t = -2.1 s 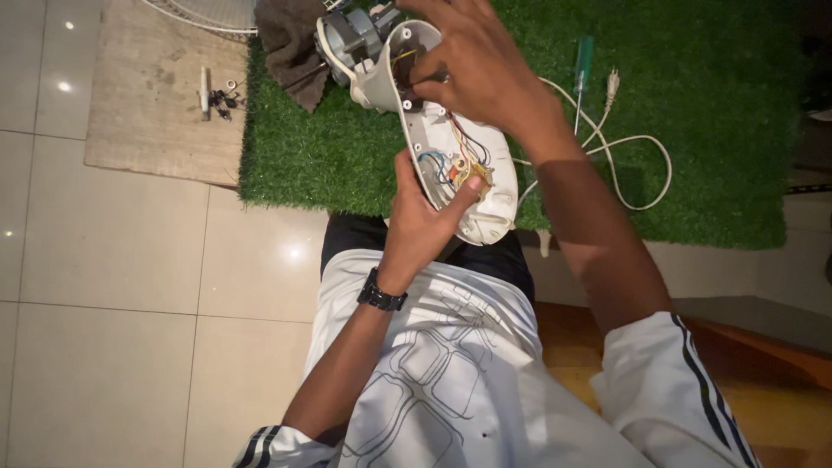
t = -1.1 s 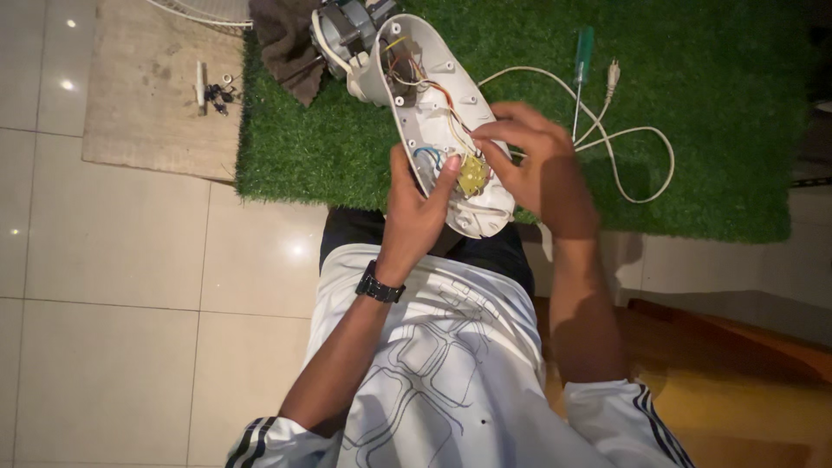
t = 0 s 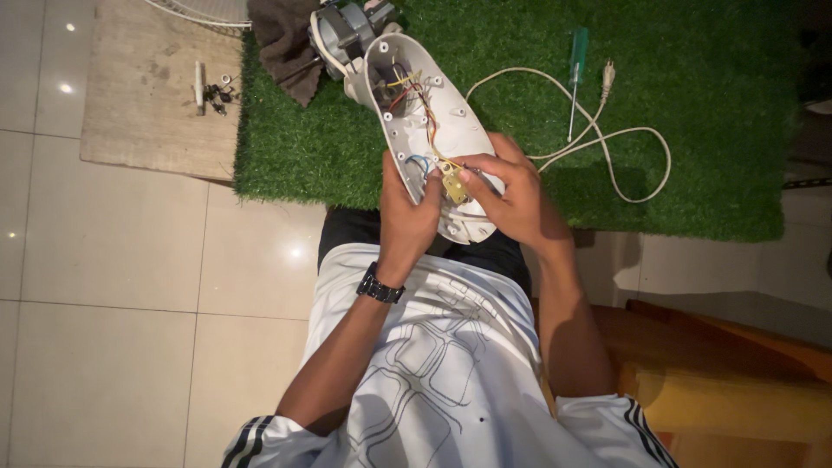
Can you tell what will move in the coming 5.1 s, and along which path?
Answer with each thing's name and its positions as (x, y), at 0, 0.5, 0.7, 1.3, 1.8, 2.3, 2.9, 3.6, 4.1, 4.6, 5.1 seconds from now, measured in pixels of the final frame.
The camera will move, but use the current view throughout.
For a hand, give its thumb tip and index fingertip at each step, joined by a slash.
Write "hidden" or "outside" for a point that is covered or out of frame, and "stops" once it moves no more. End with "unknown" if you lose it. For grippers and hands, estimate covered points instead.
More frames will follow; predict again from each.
white fan housing with motor: (432, 138) (430, 138) (414, 131) (471, 126) (491, 118) (493, 133) (487, 136) (489, 144) (484, 140) (474, 165) (488, 164)
black oval cover plate: hidden hidden hidden outside outside outside outside outside outside (636, 175) (644, 174)
left hand: (435, 173)/(418, 149) (442, 177)/(427, 157) (446, 180)/(432, 154) (463, 167)/(458, 137) (437, 146)/(454, 159) (430, 123)/(419, 70) (412, 57)/(414, 51) outside outside (558, 115)/(547, 108) (559, 107)/(556, 100)
right hand: (463, 176)/(456, 159) (446, 141)/(442, 101) (421, 145)/(413, 101) (480, 214)/(548, 112) (502, 209)/(559, 104) (503, 198)/(548, 111) (494, 197)/(550, 110) (499, 198)/(557, 113) (493, 200)/(549, 116) (493, 202)/(571, 142) (510, 215)/(578, 156)

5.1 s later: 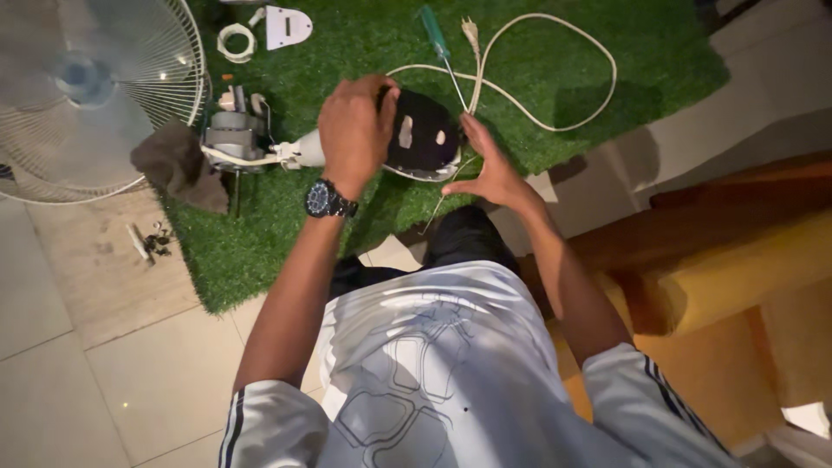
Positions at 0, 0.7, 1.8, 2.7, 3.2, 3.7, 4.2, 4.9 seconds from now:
white fan housing with motor: (397, 166) (392, 169) (392, 152) (388, 150) (389, 152) (390, 154) (379, 168) (330, 193)
black oval cover plate: (410, 133) (423, 138) (430, 143) (441, 135) (445, 134) (456, 126) (445, 146) (406, 141)
left hand: (394, 93)/(389, 88) (406, 102)/(398, 84) (400, 129)/(399, 108) (400, 129)/(398, 103) (402, 129)/(400, 103) (410, 139)/(399, 105) (455, 143)/(419, 138) (400, 146)/(360, 137)
right hand: (445, 195)/(466, 110) (439, 187)/(450, 114) (448, 185)/(447, 122) (446, 183)/(462, 139) (439, 184)/(458, 143) (434, 187)/(460, 149) (435, 186)/(462, 146) (426, 152)/(404, 141)

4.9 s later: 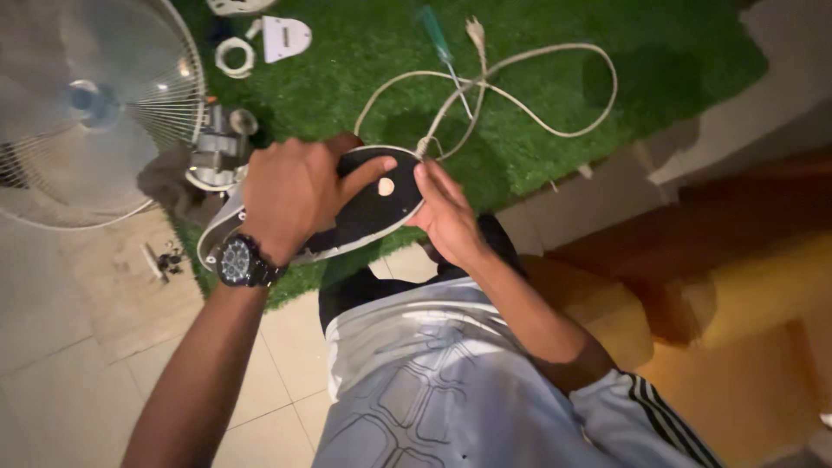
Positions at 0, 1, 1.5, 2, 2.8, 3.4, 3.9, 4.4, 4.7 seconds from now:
white fan housing with motor: (325, 214) (297, 210) (291, 204) (283, 200) (303, 190) (315, 179) (323, 181) (340, 163) (364, 148)
black oval cover plate: (358, 205) (217, 247) (255, 245) (230, 250) (159, 274) (29, 282) outside (52, 238) (59, 228)
left hand: (391, 168)/(352, 158) (377, 205)/(340, 131) (361, 234)/(336, 122) (358, 239)/(335, 118) (324, 209)/(236, 208) (115, 306)/(110, 299) (67, 308)/(72, 280) (186, 213)/(199, 176) (175, 202)/(183, 178)
right hand: (424, 167)/(402, 156) (407, 162)/(389, 148) (412, 137)/(382, 139) (417, 129)/(404, 130) (414, 135)/(409, 130) (416, 134)/(410, 127) (424, 138)/(416, 134) (434, 134)/(425, 135) (451, 129)/(441, 130)

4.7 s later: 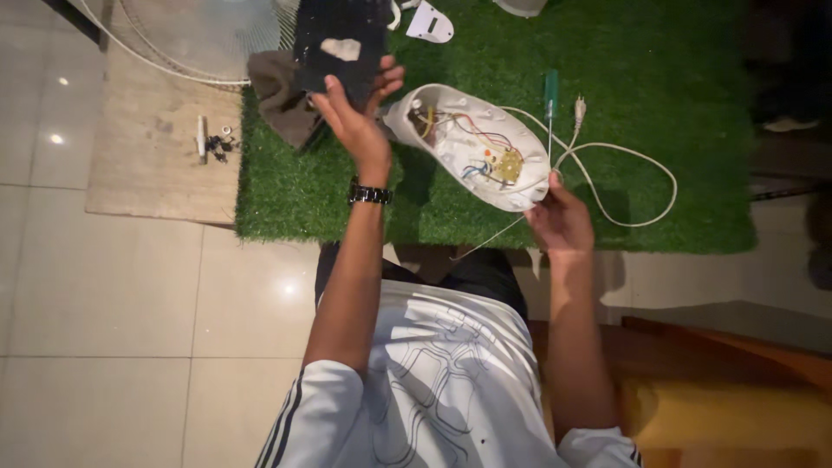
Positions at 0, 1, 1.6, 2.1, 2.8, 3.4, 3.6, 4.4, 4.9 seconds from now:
white fan housing with motor: (471, 146) (496, 113) (493, 107) (492, 109) (476, 103) (460, 120) (460, 123) (468, 134) (445, 141)
black oval cover plate: (342, 43) (399, 195) (390, 186) stops
white power cord with plug: (571, 148) (571, 148) (571, 148) (571, 148) (571, 148) (592, 164) (589, 162) (583, 188) (571, 174)
left hand: (326, 84)/(337, 68) (386, 193)/(351, 171) (527, 121)/(510, 106) (521, 127)/(508, 104) (480, 116)/(482, 98) (455, 124)/(466, 108) (459, 129)/(465, 109) (471, 142)/(475, 124) (430, 140)/(452, 131)
right hand: (556, 175)/(543, 171) (562, 177)/(551, 174) (562, 180)/(553, 174) (567, 179)/(559, 177) (598, 204)/(603, 211) (533, 207)/(529, 214) (524, 207)/(531, 217) (569, 219)/(582, 236) (520, 216)/(524, 218)

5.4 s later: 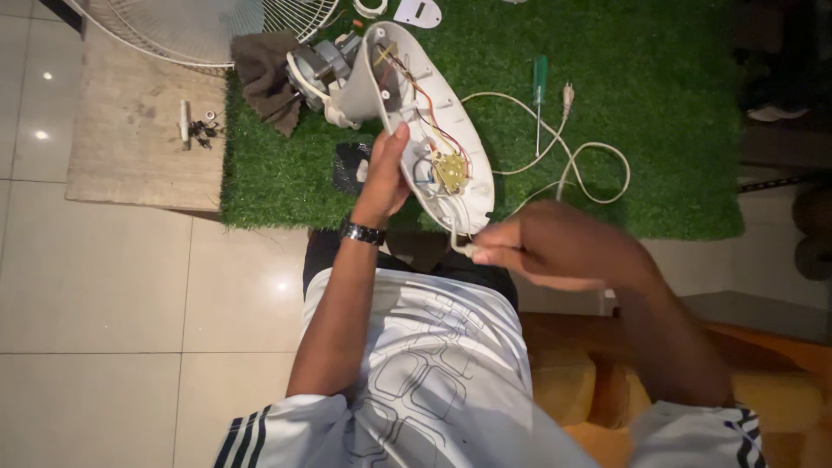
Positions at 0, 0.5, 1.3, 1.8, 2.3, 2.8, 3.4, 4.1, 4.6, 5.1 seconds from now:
white fan housing with motor: (420, 127) (420, 125) (419, 185) (418, 191) (416, 196) (416, 202) (413, 203) (410, 202) stops
white power cord with plug: (553, 175) (555, 154) (518, 143) (509, 131) (515, 146) (513, 149) (512, 148) (508, 146) stops
left hand: (401, 126)/(425, 116) (403, 131)/(425, 118) (397, 181)/(413, 174) (406, 197)/(420, 181) (414, 202)/(428, 186) (419, 209)/(428, 193) (418, 210)/(428, 192) (408, 213)/(423, 191) (394, 210)/(411, 198) (401, 211)/(416, 191)
right hand: (477, 258)/(480, 260) (481, 193)/(460, 198) (437, 91)/(414, 82) (414, 94)/(387, 96) (420, 112)/(403, 117) (427, 125)/(413, 126) (423, 131)/(418, 126) (411, 124)/(411, 118) (418, 103)/(418, 99) (411, 109)/(429, 103)

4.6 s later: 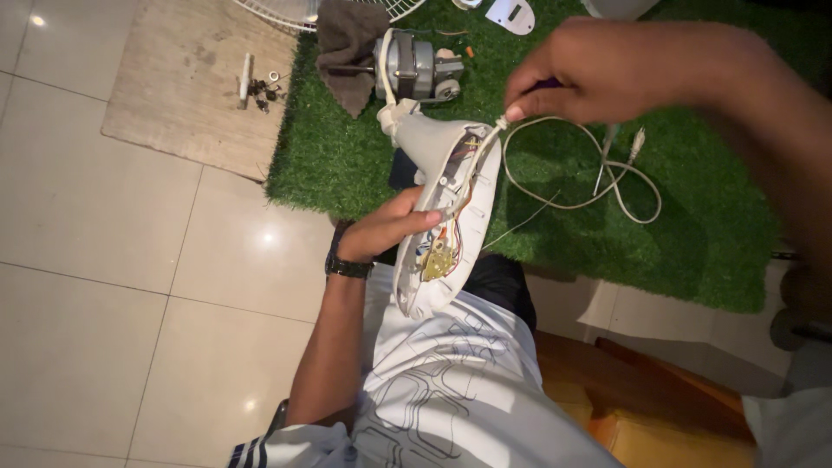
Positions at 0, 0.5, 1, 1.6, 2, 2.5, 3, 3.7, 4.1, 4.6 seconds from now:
white fan housing with motor: (446, 208) (451, 211) (455, 216) (456, 219) (459, 212) (485, 216) (499, 216) (486, 207) (461, 225) (441, 222)
white power cord with plug: (572, 182) (575, 188) (575, 193) (576, 196) (576, 193) (580, 187) (567, 160) (576, 157) (586, 162) (548, 163)
left hand: (438, 218)/(456, 207) (446, 222)/(464, 202) (459, 229)/(473, 209) (464, 232)/(473, 218) (465, 225)/(476, 209) (498, 242)/(500, 212) (513, 252)/(508, 221) (502, 224)/(487, 198) (475, 173)/(436, 111) (445, 142)/(432, 116)
right hand: (512, 128)/(509, 119) (502, 130)/(519, 127) (493, 151)/(502, 142) (506, 153)/(527, 145) (489, 137)/(489, 133) (539, 158)/(524, 147) (553, 178)/(539, 163) (523, 146)/(510, 131) (462, 139)/(451, 118) (484, 109)/(481, 97)

